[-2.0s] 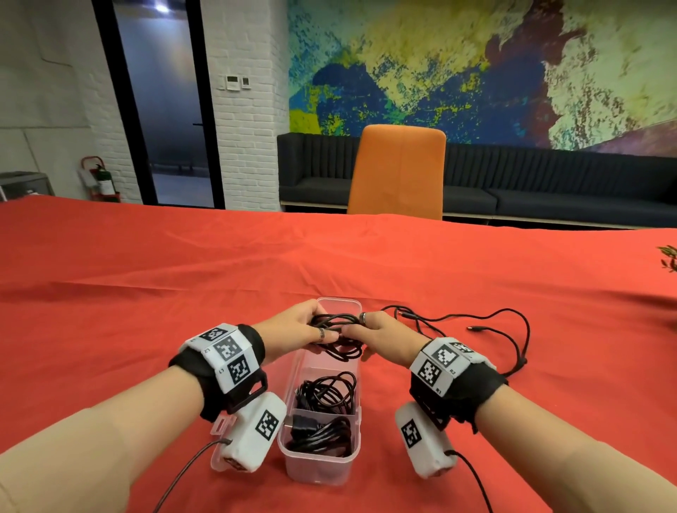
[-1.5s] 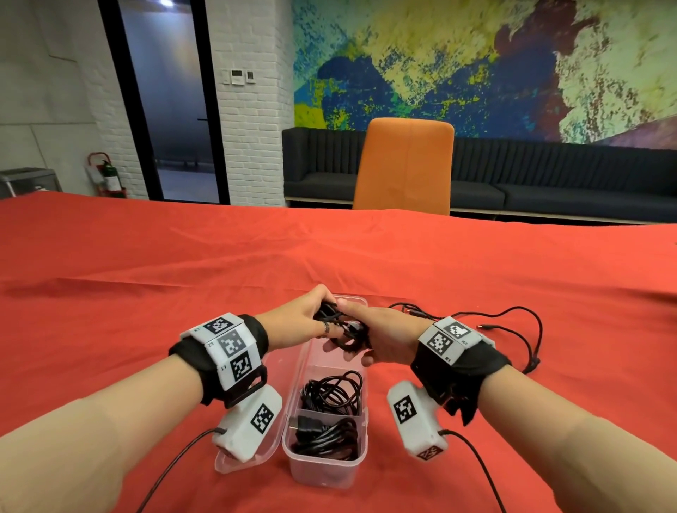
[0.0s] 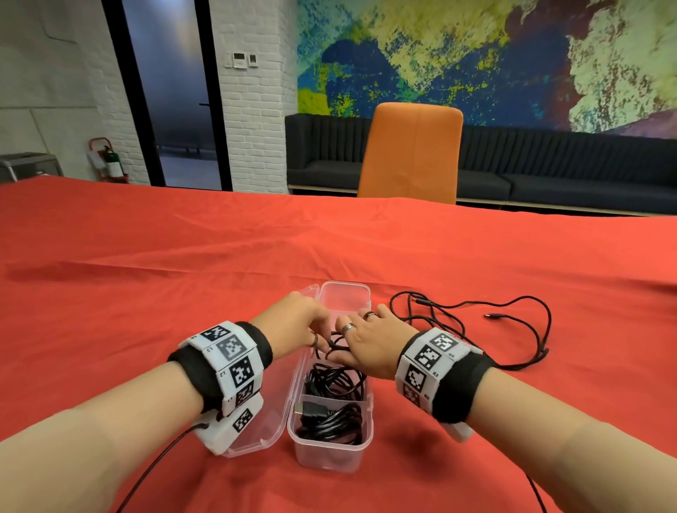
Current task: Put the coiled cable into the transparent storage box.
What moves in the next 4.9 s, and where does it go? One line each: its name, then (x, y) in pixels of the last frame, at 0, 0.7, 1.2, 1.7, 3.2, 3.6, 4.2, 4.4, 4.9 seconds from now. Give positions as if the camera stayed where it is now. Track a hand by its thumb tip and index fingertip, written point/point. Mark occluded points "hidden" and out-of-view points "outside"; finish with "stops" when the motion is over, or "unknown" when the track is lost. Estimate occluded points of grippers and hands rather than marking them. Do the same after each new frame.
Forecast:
coiled black cable: (334, 344) (346, 347) (344, 348) (344, 349) (346, 342) (345, 346) (349, 349) (345, 349) (337, 346)
left hand: (322, 343)/(327, 337) (322, 343)/(337, 348) (327, 347)/(341, 349) (337, 351)/(343, 347) (335, 348)/(339, 345) (331, 347)/(331, 346) (323, 348)/(344, 358) (312, 347)/(342, 362) (322, 352)/(341, 363)
right hand: (328, 350)/(345, 324) (355, 346)/(352, 340) (358, 349)/(351, 340) (352, 343)/(355, 339) (351, 348)/(340, 333) (352, 346)/(345, 336) (347, 344)/(344, 341) (350, 347)/(351, 348) (337, 355)/(344, 349)

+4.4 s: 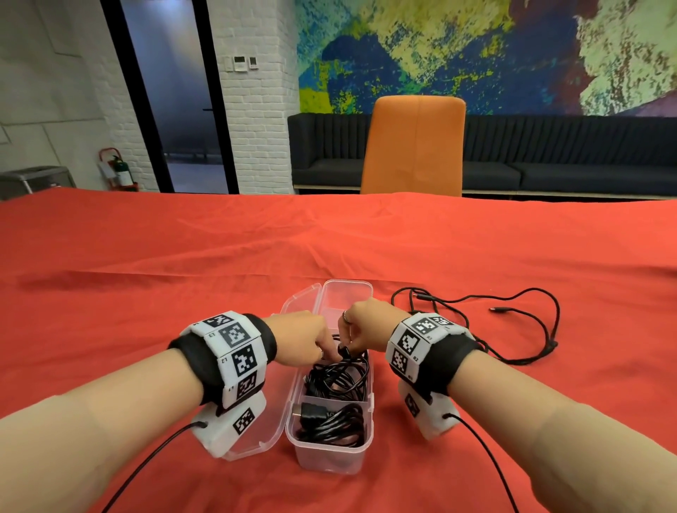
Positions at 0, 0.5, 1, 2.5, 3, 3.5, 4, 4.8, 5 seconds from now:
left hand: (310, 348)/(342, 362) (320, 353)/(341, 363) (307, 350)/(328, 360) (335, 353)/(329, 349) (335, 350)/(316, 371) (325, 335)/(308, 358) (320, 333)/(312, 360) (330, 328)/(328, 356) (343, 357)/(333, 359)
right hand: (350, 347)/(350, 348) (337, 356)/(345, 349) (337, 353)/(334, 352) (340, 354)/(341, 350) (344, 358)/(341, 354) (352, 357)/(345, 353) (354, 356)/(348, 353) (337, 340)/(334, 340) (342, 351)/(347, 347)

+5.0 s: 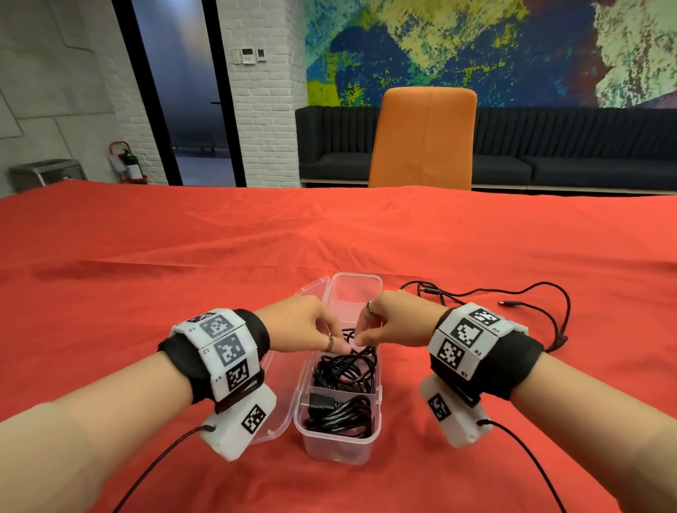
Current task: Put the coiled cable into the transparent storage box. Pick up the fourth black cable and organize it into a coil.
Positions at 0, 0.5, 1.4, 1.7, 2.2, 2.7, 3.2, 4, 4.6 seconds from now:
long black cable: (492, 309) (492, 309) (492, 309) (492, 309) (492, 309) (492, 309) (523, 343) outside outside
left hand: (352, 348)/(342, 349) (349, 380)/(345, 373) (357, 384)/(355, 384) (351, 384)/(352, 376) (341, 371)/(351, 372) (337, 348)/(349, 345) (407, 331)/(415, 325) (567, 379)/(572, 425) (548, 309)/(515, 358)
right hand: (351, 341)/(355, 338) (360, 367)/(360, 359) (360, 362)/(362, 355) (368, 366)/(364, 368) (381, 342)/(369, 336) (467, 317)/(475, 285) (526, 300)/(523, 305) outside outside

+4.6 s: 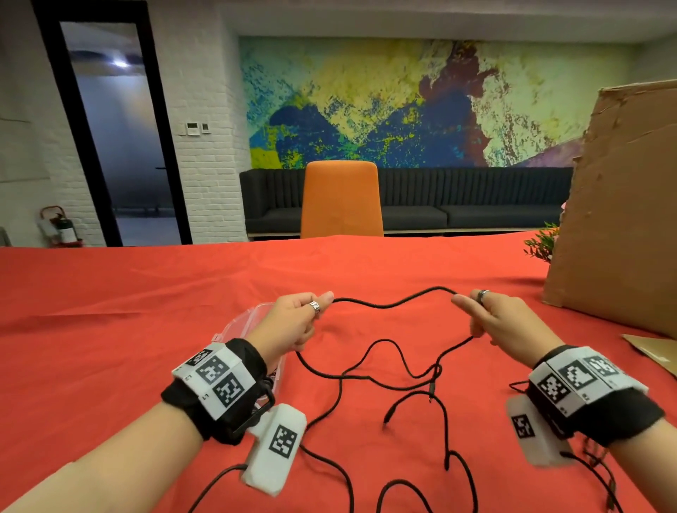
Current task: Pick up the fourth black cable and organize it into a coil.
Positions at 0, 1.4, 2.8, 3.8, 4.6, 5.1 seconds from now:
long black cable: (391, 372) (394, 381) (360, 380) (300, 341) (296, 384) (305, 320)
left hand: (333, 292)/(313, 315) (348, 283)/(338, 292) (333, 294)/(352, 309) (341, 306)/(317, 304) (353, 348)/(346, 380) (359, 308)/(343, 301)
right hand: (454, 296)/(472, 324) (386, 345)/(378, 336) (364, 337)/(381, 334) (299, 373)/(306, 363) (327, 371)/(359, 353) (335, 346)/(335, 361)

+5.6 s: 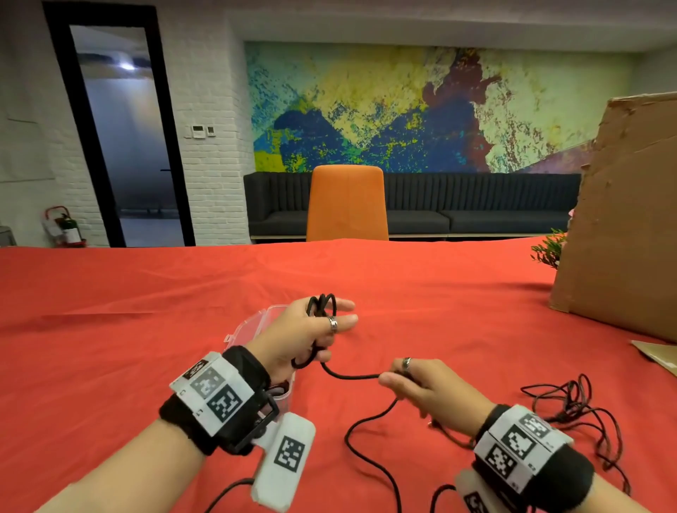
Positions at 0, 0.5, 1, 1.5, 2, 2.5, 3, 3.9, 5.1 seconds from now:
long black cable: (323, 336) (334, 368) (341, 355) (338, 384) (328, 406) (304, 358) (318, 357) (310, 362) (309, 344)
left hand: (354, 319)/(356, 308) (378, 371)/(369, 361) (372, 335)/(357, 331) (377, 378)/(375, 368) (350, 427)/(377, 411) (328, 330)/(319, 326) (355, 334)/(344, 326) (359, 347)/(341, 343) (344, 328)/(344, 315)
right hand: (376, 374)/(399, 395) (348, 363)/(369, 350) (354, 399)/(355, 388) (369, 386)/(404, 395) (379, 395)/(419, 387) (361, 370)/(369, 396) (335, 372)/(335, 363) (371, 357)/(390, 377) (380, 338)/(391, 361)

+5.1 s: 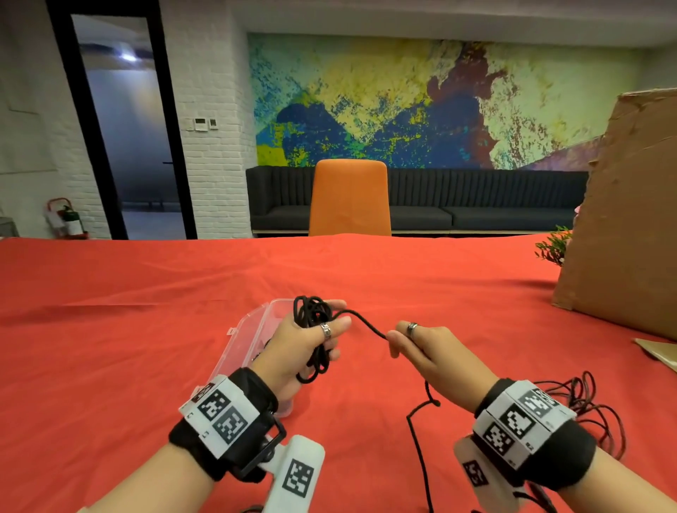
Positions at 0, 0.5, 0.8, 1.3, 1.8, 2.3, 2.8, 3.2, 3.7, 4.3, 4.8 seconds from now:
long black cable: (314, 337) (316, 338) (324, 359) (324, 343) (334, 350) (330, 364) (320, 336) (334, 330) (341, 368) (332, 346) (317, 346)
left hand: (349, 322)/(350, 308) (345, 315)/(335, 310) (362, 363)/(355, 348) (357, 331)/(353, 309) (365, 340)/(364, 329) (358, 380)/(364, 359) (359, 338)/(353, 319) (362, 319)/(369, 299) (365, 394)/(373, 368) (358, 347)/(364, 327) (346, 351)/(356, 328)
right hand: (386, 332)/(396, 355) (349, 381)/(368, 392) (371, 369)/(401, 367) (376, 345)/(391, 356) (344, 372)/(349, 363) (369, 357)/(392, 358) (393, 329)/(404, 340) (364, 377)/(364, 375) (370, 382)/(400, 361) (354, 364)/(359, 361) (372, 369)/(399, 369)

